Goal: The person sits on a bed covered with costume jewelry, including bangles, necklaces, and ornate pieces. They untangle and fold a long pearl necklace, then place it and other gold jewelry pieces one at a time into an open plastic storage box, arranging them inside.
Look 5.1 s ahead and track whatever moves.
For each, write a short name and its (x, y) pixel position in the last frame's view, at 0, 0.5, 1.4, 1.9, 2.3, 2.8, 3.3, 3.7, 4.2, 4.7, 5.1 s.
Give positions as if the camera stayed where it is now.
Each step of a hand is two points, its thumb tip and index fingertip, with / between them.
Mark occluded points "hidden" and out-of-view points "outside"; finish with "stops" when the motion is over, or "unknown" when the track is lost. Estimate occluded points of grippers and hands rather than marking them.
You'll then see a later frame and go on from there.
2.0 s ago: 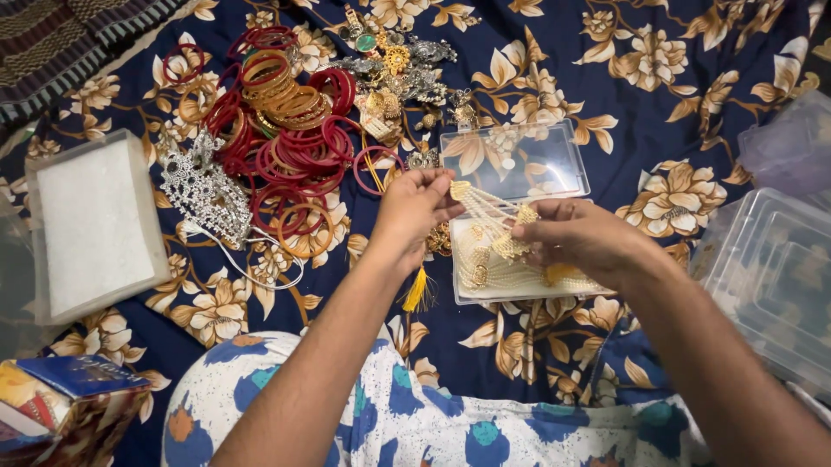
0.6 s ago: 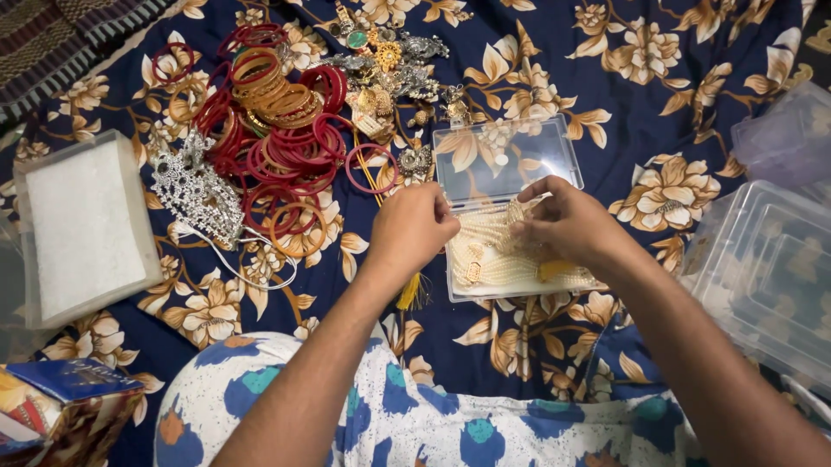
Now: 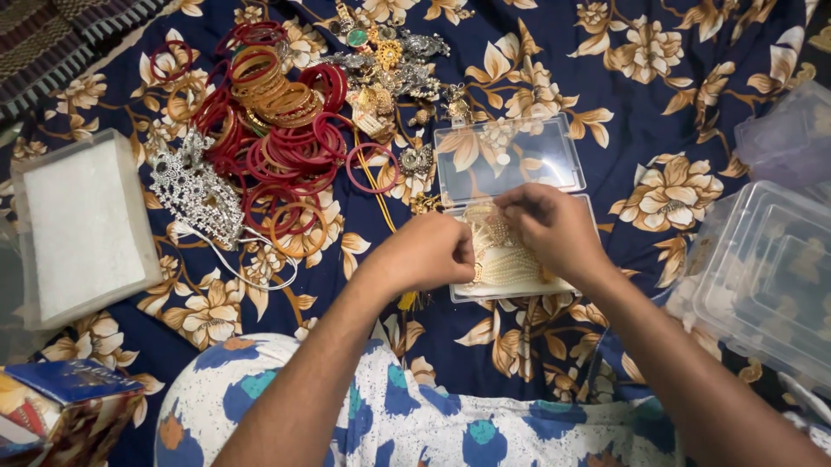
clear hinged plastic box: (514, 210) (514, 210) (514, 210) (514, 210) (514, 210) (514, 210) (514, 210) (514, 210) (514, 210) (517, 206) (548, 223)
left hand: (465, 272)/(460, 266) (480, 282)/(483, 273) (486, 267)/(487, 261) (473, 275)/(476, 265) (478, 271)/(476, 262) (482, 255)/(482, 246) (510, 253)/(502, 240) (476, 238)/(466, 224) (387, 189)/(383, 182) (442, 210)/(444, 207) (459, 227)/(473, 211)
right hand: (510, 214)/(501, 207) (510, 236)/(509, 222) (504, 237)/(505, 219) (522, 211)/(511, 199) (517, 237)/(493, 230) (518, 227)/(504, 222) (524, 248)/(519, 240) (500, 295)/(493, 284) (496, 262)/(490, 253) (566, 192)/(578, 166) (625, 215)/(620, 200)

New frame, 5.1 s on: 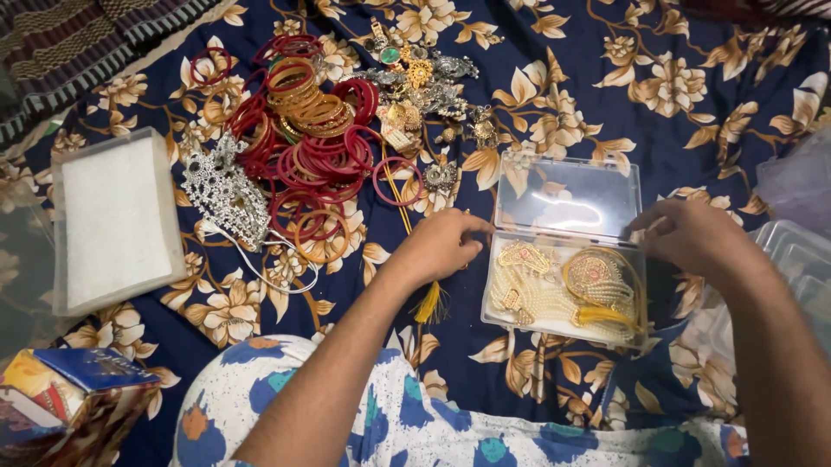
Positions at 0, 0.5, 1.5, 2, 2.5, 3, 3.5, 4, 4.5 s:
pearl choker with yellow tassel: (400, 127) (400, 127) (411, 130) (531, 213) (529, 237) (514, 237) (547, 256) (557, 263) (561, 260)
left hand: (476, 246)/(490, 232) (424, 225)/(432, 207) (411, 131)/(411, 116) (521, 198)/(547, 166) (516, 231)/(549, 193) (498, 219)/(520, 209) (504, 249)/(509, 242) (522, 258)/(517, 247) (531, 246)/(528, 242)
right hand: (641, 246)/(636, 230) (633, 238)/(626, 223) (614, 228)/(623, 218) (590, 188)/(546, 179) (578, 224)/(558, 227) (555, 269)/(544, 244) (574, 277)/(578, 250) (588, 284)/(592, 255) (592, 266)/(613, 276)

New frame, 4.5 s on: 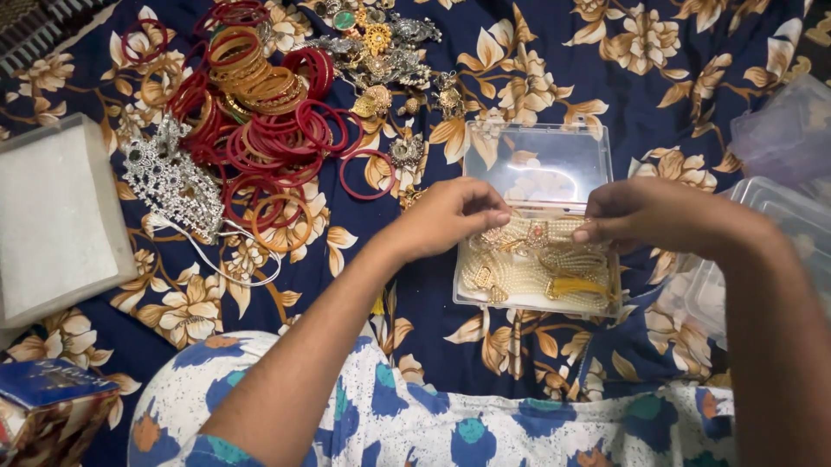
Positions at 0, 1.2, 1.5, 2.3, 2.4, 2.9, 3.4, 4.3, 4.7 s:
pearl choker with yellow tassel: (536, 232) (526, 232) (524, 231) (488, 228) (487, 226) (490, 225) (479, 232) (493, 228) (503, 228)
left hand: (506, 219)/(502, 215) (497, 236)/(508, 223) (492, 215)/(491, 204) (458, 226)/(447, 212) (458, 213)/(445, 206) (463, 202)/(460, 191) (456, 221)/(457, 212) (476, 203)/(488, 217) (475, 239)/(469, 229)
right hand: (569, 236)/(590, 245) (572, 225)/(591, 222) (563, 224)/(565, 211) (512, 212)/(512, 203) (511, 216)/(511, 204) (515, 223)/(505, 208) (490, 238)/(482, 209) (470, 251)/(482, 222) (529, 233)/(526, 239)

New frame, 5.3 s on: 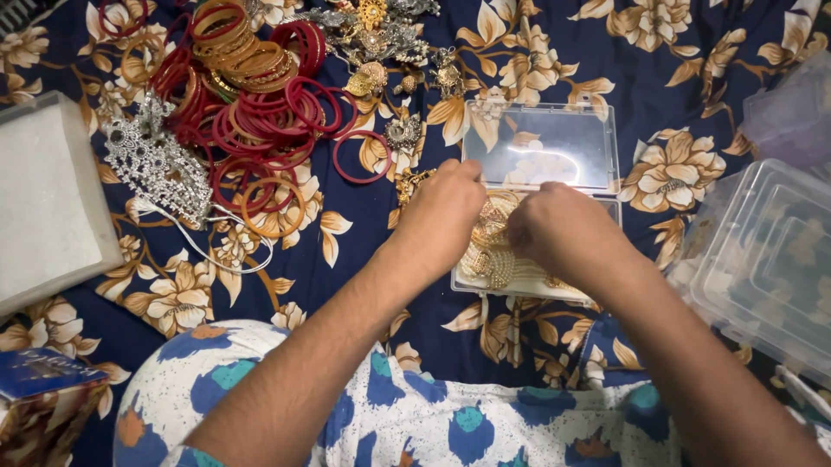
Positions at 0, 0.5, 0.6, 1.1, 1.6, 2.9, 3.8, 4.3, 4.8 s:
pearl choker with yellow tassel: (495, 217) (495, 216) (494, 217) (500, 219) (518, 220) (543, 197) (475, 186) (476, 187) (527, 182)
gold pendant earring with pearl chain: (367, 80) (367, 80) (367, 80) (367, 80) (367, 80) (367, 80) (367, 80) (363, 76) (475, 108)
left hand: (461, 208)/(470, 207) (466, 208)/(473, 208) (465, 211)/(471, 209) (477, 225)/(484, 200) (477, 206)/(488, 199) (435, 170)/(431, 159) (393, 128)/(367, 96) (381, 101)/(361, 73) (457, 103)/(448, 93)
right hand: (523, 243)/(519, 243) (524, 239)/(516, 240) (525, 239)/(520, 240) (529, 210)/(516, 198) (548, 191)/(548, 178) (481, 239)/(473, 221) (486, 208)/(486, 195) (488, 205)/(491, 192) (502, 164)/(502, 138)

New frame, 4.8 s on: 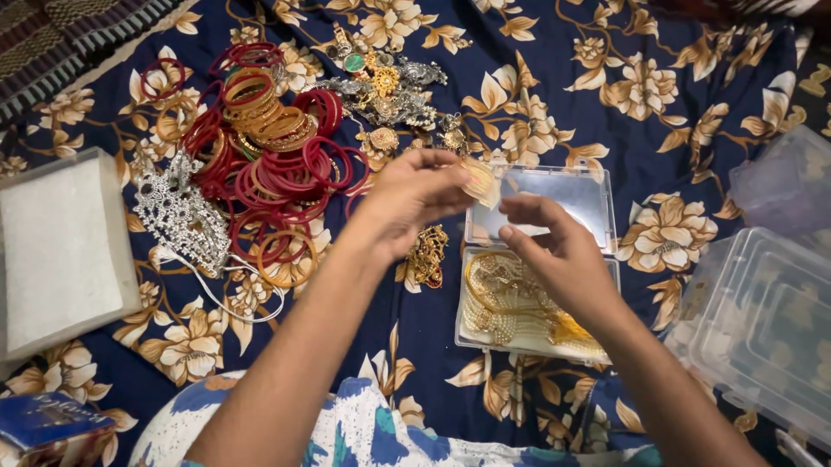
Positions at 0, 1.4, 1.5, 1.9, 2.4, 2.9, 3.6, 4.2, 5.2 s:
gold pendant earring with pearl chain: (479, 182) (520, 226) (519, 227) (519, 241) (511, 278) (500, 332) (516, 335) stops
left hand: (462, 173)/(454, 161) (508, 215)/(517, 215) (507, 217)/(514, 217) (506, 223)/(507, 233) (511, 266)/(502, 270) (498, 321)/(493, 318) (521, 316)/(541, 310) (500, 305)/(505, 301) (392, 181)/(385, 156)
right hand: (505, 231)/(505, 204) (567, 211)/(552, 225) (568, 209)/(553, 222) (547, 253)/(538, 241) (562, 299)/(570, 288) (581, 331)/(582, 318) (608, 343)/(597, 323) (534, 308)/(534, 301) (516, 263)/(518, 255)

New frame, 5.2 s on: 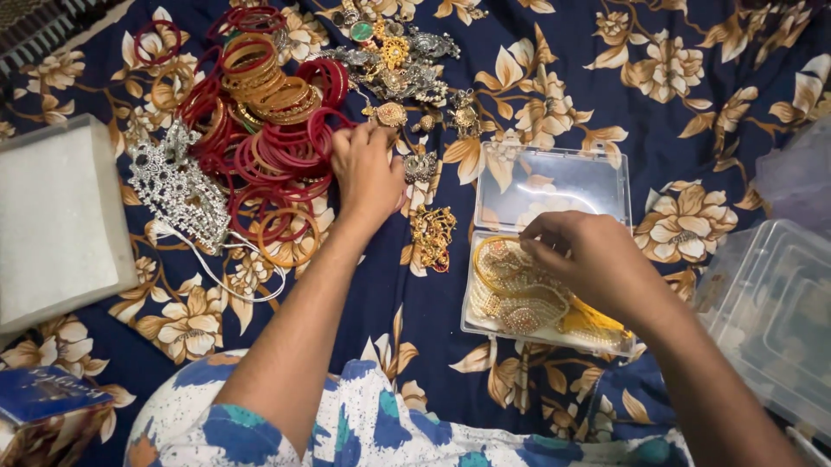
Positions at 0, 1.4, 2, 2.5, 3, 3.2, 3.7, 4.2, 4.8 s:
gold pendant earring with pearl chain: (390, 114) (533, 249) (563, 358) (556, 312) (539, 281) (528, 277) (512, 288) (523, 298) (526, 299)
left hand: (397, 160)/(391, 133) (518, 196)/(516, 226) (530, 330)/(548, 277) (509, 280)/(542, 270) (513, 264)/(523, 252) (501, 259)/(509, 246) (489, 268)/(492, 257) (506, 292)/(506, 285) (512, 288)/(509, 279)
right hand: (526, 248)/(527, 240) (547, 206)/(511, 211) (594, 323)/(568, 305) (599, 296)/(565, 279) (579, 279)/(564, 263) (562, 283)/(550, 268) (544, 293)/(536, 276) (552, 292)/(551, 275) (548, 300)/(539, 287)

